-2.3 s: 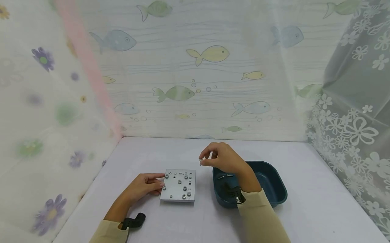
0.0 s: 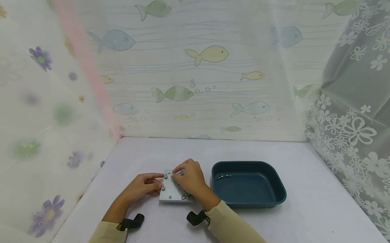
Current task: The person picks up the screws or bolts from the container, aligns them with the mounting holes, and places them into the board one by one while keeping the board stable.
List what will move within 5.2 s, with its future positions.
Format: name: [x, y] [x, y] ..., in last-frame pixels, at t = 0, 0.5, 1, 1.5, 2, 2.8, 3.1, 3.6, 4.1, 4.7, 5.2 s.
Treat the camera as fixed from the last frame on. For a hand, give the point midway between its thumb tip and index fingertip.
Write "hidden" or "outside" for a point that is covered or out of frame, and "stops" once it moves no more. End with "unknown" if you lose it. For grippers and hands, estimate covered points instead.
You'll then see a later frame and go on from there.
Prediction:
right hand: [170, 175] [170, 175] [170, 177] [170, 177] [171, 175] [195, 172] [204, 171] [218, 173] [221, 176] stops

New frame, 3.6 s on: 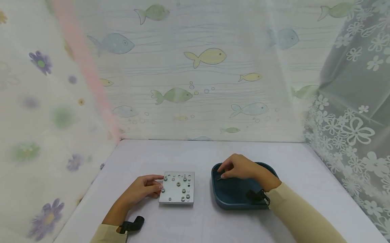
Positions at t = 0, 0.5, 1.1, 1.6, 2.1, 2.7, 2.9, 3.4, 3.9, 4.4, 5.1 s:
long silver screw: [219, 178] [219, 178] [220, 179] [220, 179] [221, 179] [218, 169] [215, 167] [204, 169] [197, 175] [190, 183] [189, 184]
right hand: [218, 175] [220, 177] [221, 180] [221, 180] [222, 178] [218, 169] [215, 167] [205, 169] [197, 174] [189, 182] [187, 182]

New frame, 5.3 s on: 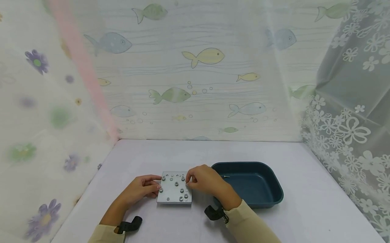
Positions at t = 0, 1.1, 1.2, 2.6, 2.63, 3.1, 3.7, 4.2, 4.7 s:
right hand: [185, 184] [185, 185] [185, 185] [216, 171] [216, 171] [221, 174] [224, 178] [227, 177] [225, 175]

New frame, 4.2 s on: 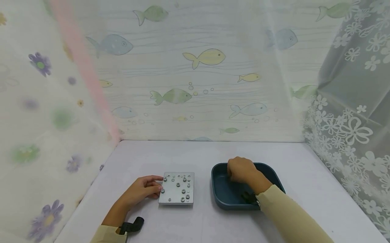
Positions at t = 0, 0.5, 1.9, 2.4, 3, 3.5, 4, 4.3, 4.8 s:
short silver screw: hidden hidden [195, 166] [179, 172] [178, 174] stops
left hand: [162, 183] [162, 183] [152, 173] [158, 178] [161, 184] [161, 184] unknown
right hand: [229, 178] [226, 176] [193, 164] [177, 170] [176, 172] [175, 172] [176, 175] stops

